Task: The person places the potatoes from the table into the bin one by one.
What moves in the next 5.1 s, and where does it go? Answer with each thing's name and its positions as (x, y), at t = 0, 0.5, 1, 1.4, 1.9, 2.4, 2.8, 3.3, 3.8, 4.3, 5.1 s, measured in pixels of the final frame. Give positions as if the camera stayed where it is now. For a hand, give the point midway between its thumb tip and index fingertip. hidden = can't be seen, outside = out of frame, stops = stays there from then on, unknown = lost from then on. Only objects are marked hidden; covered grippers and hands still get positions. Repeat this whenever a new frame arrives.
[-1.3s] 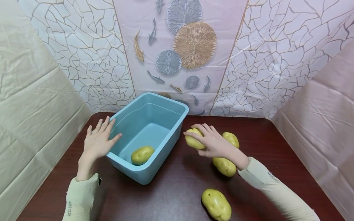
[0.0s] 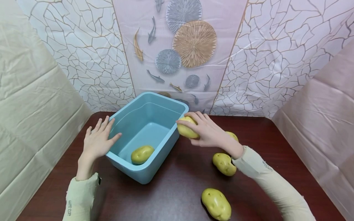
small yellow potato: (188, 128) (184, 123) (178, 120) (172, 115) (163, 114) (158, 113) (154, 112) (151, 107) (149, 109) (148, 109) (155, 131)
right hand: (187, 130) (183, 126) (177, 123) (171, 119) (162, 118) (157, 117) (153, 116) (150, 111) (148, 112) (147, 111) (154, 114)

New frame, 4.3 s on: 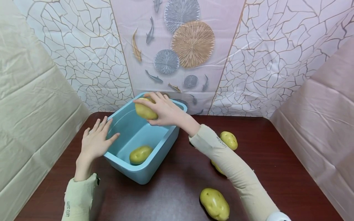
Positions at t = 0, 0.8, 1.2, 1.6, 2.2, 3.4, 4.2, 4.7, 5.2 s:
small yellow potato: (147, 109) (153, 131) stops
right hand: (145, 111) (153, 114) (156, 118) (159, 123) (164, 129) (180, 141) (190, 144) (196, 148) (202, 149)

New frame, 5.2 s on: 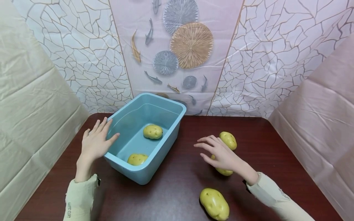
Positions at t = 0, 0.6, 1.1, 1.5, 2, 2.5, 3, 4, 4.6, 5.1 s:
right hand: (201, 149) (205, 158) (205, 165) (205, 172) (207, 185) (209, 195) (208, 201) (205, 210) (208, 207) (208, 206)

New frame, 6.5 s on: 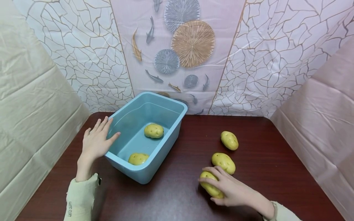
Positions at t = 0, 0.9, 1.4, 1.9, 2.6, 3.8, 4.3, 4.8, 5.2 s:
large yellow potato: (212, 185) (209, 174) (205, 166) (200, 157) (194, 149) (180, 130) (174, 123) (166, 117) (159, 110)
right hand: (208, 189) (204, 177) (201, 169) (196, 160) (190, 152) (175, 134) (169, 127) (161, 121) (154, 113)

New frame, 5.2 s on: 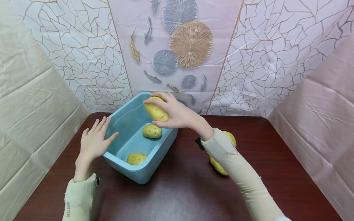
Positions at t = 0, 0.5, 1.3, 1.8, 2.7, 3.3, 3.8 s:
large yellow potato: (157, 109) (151, 104) (147, 102) (146, 103) (151, 152) stops
right hand: (152, 113) (147, 108) (143, 106) (143, 107) (146, 107) (149, 109) (154, 112)

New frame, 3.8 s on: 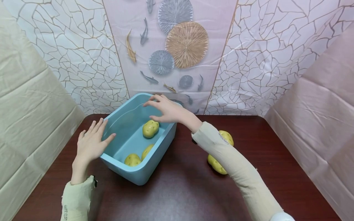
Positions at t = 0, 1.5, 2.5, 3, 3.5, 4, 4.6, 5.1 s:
right hand: (151, 112) (165, 125) (174, 132) (180, 137) (185, 142) (191, 146) (198, 150) (202, 156)

